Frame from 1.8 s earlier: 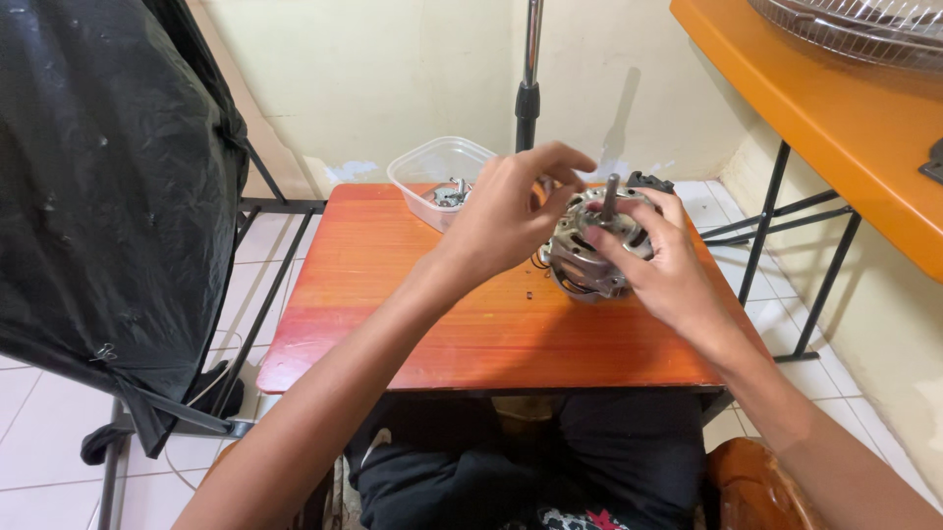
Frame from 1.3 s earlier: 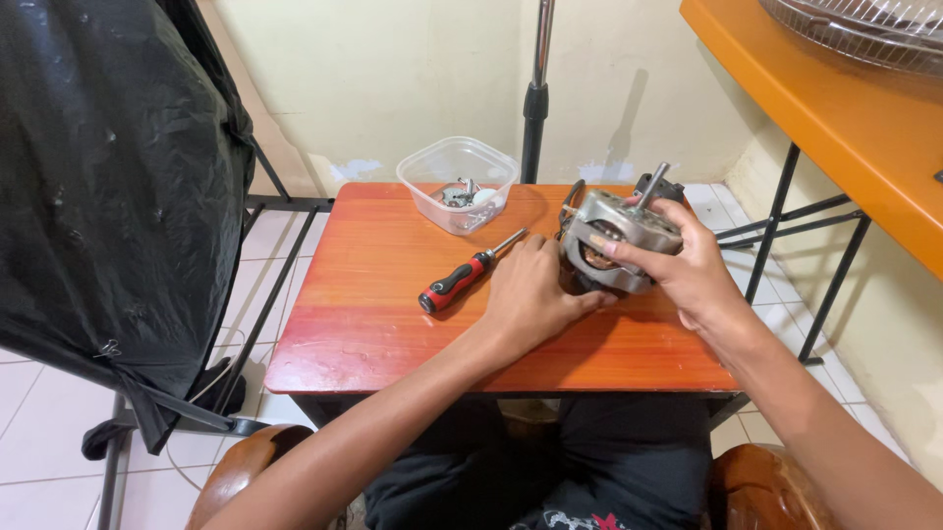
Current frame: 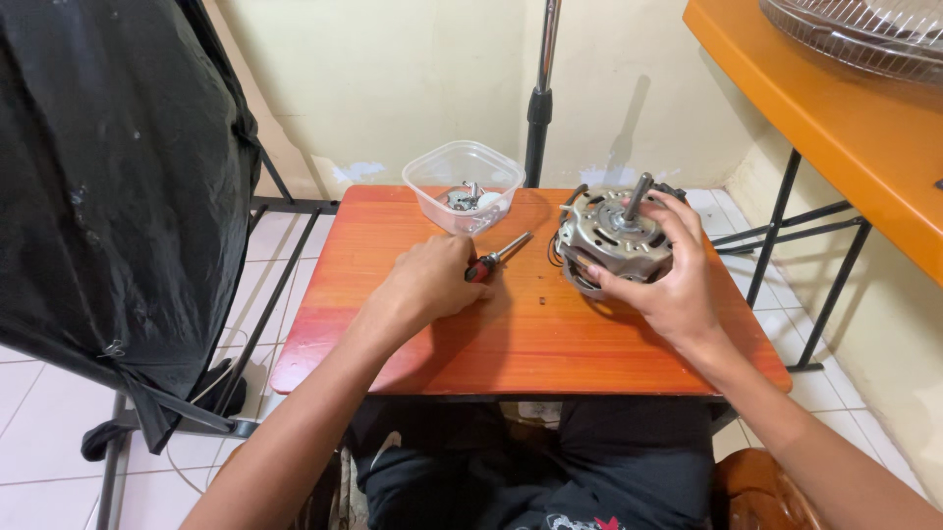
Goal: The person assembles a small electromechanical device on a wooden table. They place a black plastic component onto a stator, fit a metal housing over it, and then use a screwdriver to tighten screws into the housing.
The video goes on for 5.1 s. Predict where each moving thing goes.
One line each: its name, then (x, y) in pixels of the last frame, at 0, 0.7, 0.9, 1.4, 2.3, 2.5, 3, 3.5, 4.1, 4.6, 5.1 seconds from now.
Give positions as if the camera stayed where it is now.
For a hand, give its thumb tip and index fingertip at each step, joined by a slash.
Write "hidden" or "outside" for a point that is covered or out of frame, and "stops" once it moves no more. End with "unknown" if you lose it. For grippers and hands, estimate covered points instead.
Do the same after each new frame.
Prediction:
metal fan motor: (613, 247) (605, 256) (607, 255) (602, 258) (599, 263) (590, 259) (570, 264) (577, 258) (574, 249) (582, 247) (591, 267)
red and black screwdriver: (480, 268) (640, 9) (641, 62) (657, 65) (660, 87) (656, 37) (589, 101) (521, 253) (465, 259) (470, 224) (430, 201)
left hand: (482, 292)/(460, 266) outside/(646, 67) (669, 18)/(648, 85) (678, 29)/(660, 104) (683, 58)/(664, 123) (666, 18)/(654, 90) (613, 82)/(589, 144) (556, 260)/(536, 251) (484, 261)/(470, 248) (483, 231)/(476, 220) (455, 206)/(441, 195)
right hand: (593, 272)/(624, 212) (581, 280)/(617, 223) (584, 280)/(618, 215) (580, 286)/(615, 216) (576, 289)/(611, 216) (574, 293)/(608, 221) (558, 311)/(607, 212) (571, 300)/(615, 205) (582, 250)/(598, 189) (568, 288)/(615, 191) (623, 180)/(598, 195)

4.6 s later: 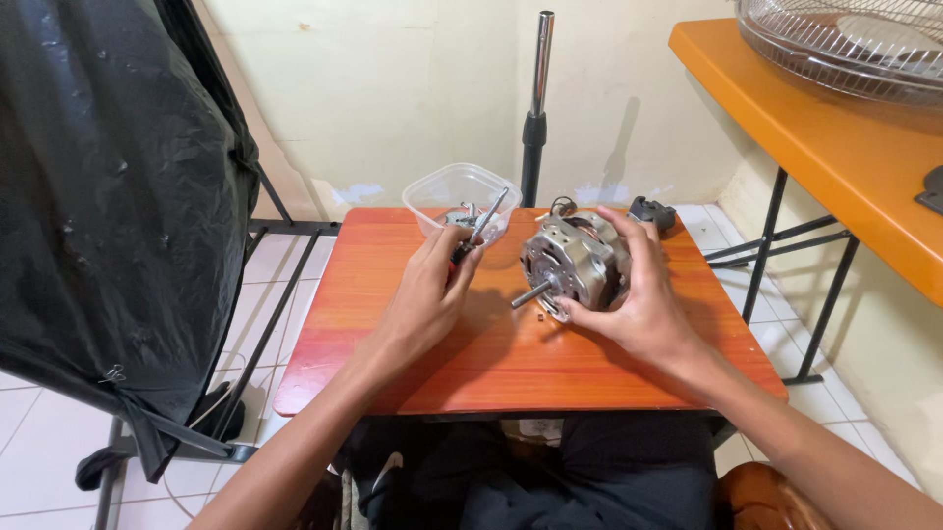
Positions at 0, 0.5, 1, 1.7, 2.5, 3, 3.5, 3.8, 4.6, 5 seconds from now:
metal fan motor: (575, 264) (584, 283) (616, 322) stops
red and black screwdriver: (466, 247) (427, 227) (430, 226) (433, 196) (430, 192) (435, 195) stops
clear plastic container of small parts: (460, 203) (460, 203) (496, 210) (477, 178) (472, 165) (473, 164) (470, 164) (467, 164) (463, 152) (459, 149)
left hand: (478, 252)/(472, 242) (451, 228)/(437, 219) (465, 228)/(424, 205) (448, 182)/(446, 184) (445, 176)/(441, 172) (449, 186)/(443, 163) stops
right hand: (561, 305)/(602, 212) (610, 200)/(588, 214) (569, 265)/(569, 248) (513, 204)/(498, 192) (498, 200)/(489, 183) (502, 194)/(497, 191) (498, 212)/(495, 208) (492, 222)/(496, 211) (495, 192)/(499, 179) (509, 217)/(476, 223)

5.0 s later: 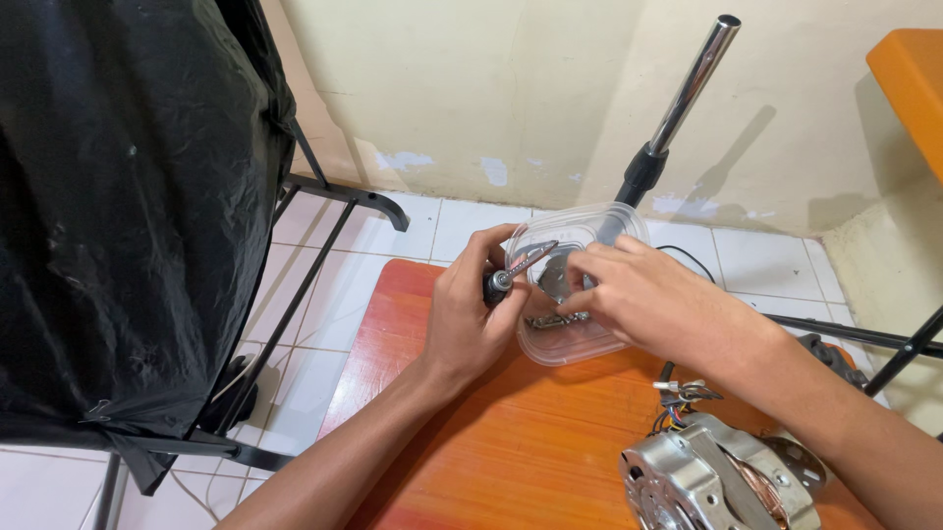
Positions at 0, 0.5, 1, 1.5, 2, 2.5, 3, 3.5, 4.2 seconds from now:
red and black screwdriver: (500, 281) (497, 281) (496, 280) (497, 280) (490, 277) (487, 275) (486, 276) (485, 275) (479, 268)
left hand: (521, 273)/(515, 228) (518, 274)/(512, 230) (516, 273)/(508, 232) (517, 272)/(511, 230) (515, 268)/(503, 229) (509, 268)/(500, 230) (508, 266)/(500, 231) (505, 266)/(500, 231) (502, 261)/(492, 226)
right hand: (600, 315)/(551, 310) (566, 323)/(553, 306) (555, 312)/(549, 310) (572, 296)/(567, 282) (551, 266)/(548, 254) (589, 296)/(590, 287) (573, 301)/(576, 294) (561, 303)/(573, 295) (559, 253)/(575, 250)

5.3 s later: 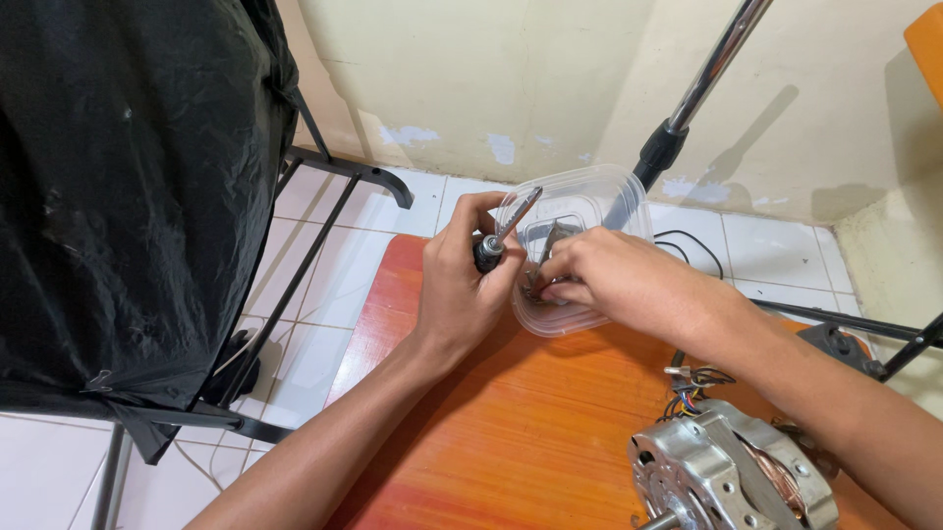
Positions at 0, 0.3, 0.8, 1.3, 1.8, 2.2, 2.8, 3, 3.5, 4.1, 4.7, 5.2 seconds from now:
metal fan motor: (729, 473) (729, 473) (729, 473) (729, 473) (729, 473) (729, 473) (769, 460) (761, 449) (771, 455) (770, 446) (766, 440) (764, 428)
red and black screwdriver: (489, 247) (491, 249) (483, 239) (504, 276) (600, 299) (643, 300) (692, 441) (720, 467) (743, 481) (752, 472) (753, 453) (746, 460)
clear plastic container of small parts: (575, 250) (576, 253) (576, 283) (768, 500) stops
small silver screw: hidden hidden (550, 287) (615, 286) (675, 261) (730, 294) hidden hidden hidden hidden hidden hidden
left hand: (511, 237)/(507, 200) (515, 240)/(506, 203) (504, 238)/(497, 223) (517, 287)/(487, 287) (705, 322)/(674, 289) (735, 331)/(701, 319) (759, 489)/(746, 453) (778, 506)/(759, 468) (780, 506)/(791, 479) (744, 486)/(812, 468) (752, 463)/(813, 454) (746, 477)/(782, 448)
right hand: (548, 303)/(535, 288) (568, 294)/(581, 294) (555, 294)/(560, 292) (627, 286)/(620, 288) (704, 266)/(672, 264) (754, 296)/(714, 283) (846, 398)/(799, 385) (835, 429)/(792, 398) (855, 464)/(837, 423) (825, 440)/(803, 403) (804, 419)/(789, 383) (798, 449)/(798, 390)

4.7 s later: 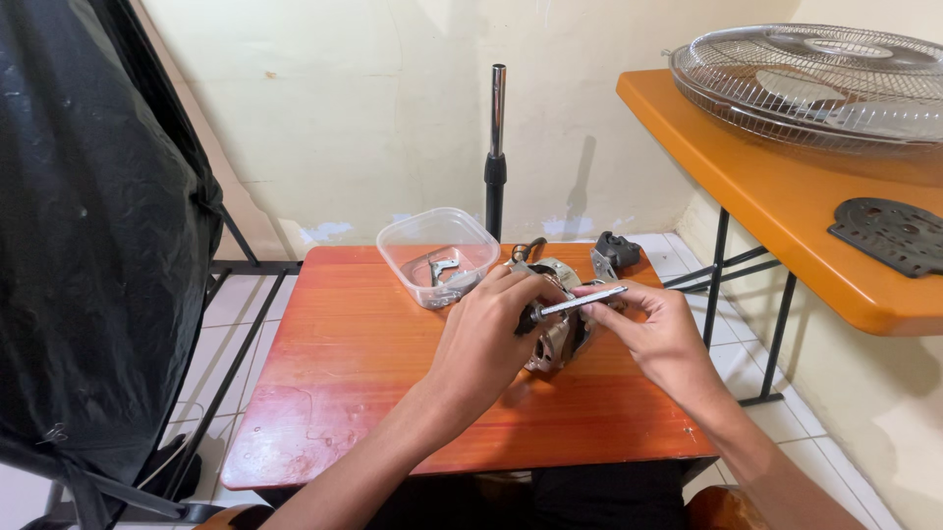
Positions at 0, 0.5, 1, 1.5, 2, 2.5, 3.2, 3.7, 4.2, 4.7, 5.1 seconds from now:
red and black screwdriver: (532, 315) (535, 325) (534, 323) (534, 323) (525, 314) (468, 354) (484, 357) (490, 354) stops
left hand: (537, 325)/(557, 301) (541, 338)/(548, 308) (543, 334)/(544, 305) (542, 334)/(547, 304) (549, 331)/(527, 304) (485, 366)/(508, 326) (497, 366)/(520, 332) (501, 363)/(521, 333) (508, 361)/(526, 327) (490, 375)/(507, 335) (501, 355)/(505, 340)

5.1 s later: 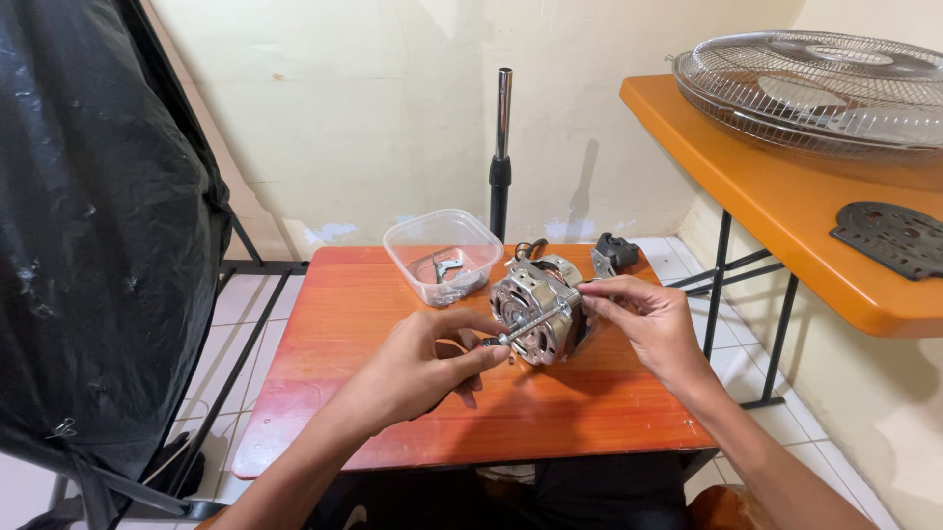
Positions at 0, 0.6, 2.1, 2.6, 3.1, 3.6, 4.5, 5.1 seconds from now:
red and black screwdriver: (491, 346) (487, 346) (484, 334) (482, 328) (481, 332) (486, 343) (492, 329) (488, 329)
left hand: (504, 352)/(507, 338) (507, 361)/(511, 330) (485, 349)/(483, 316) (474, 352)/(476, 311) (476, 353)/(473, 325) (477, 341)/(490, 341) (476, 357)/(488, 324) (483, 343)/(475, 301)
right hand: (591, 303)/(581, 285) (584, 306)/(580, 291) (583, 304)/(580, 294) (585, 297)/(580, 292) (586, 301)/(583, 287) (565, 330)/(583, 295) (567, 321)/(579, 296) (543, 352)/(584, 293)

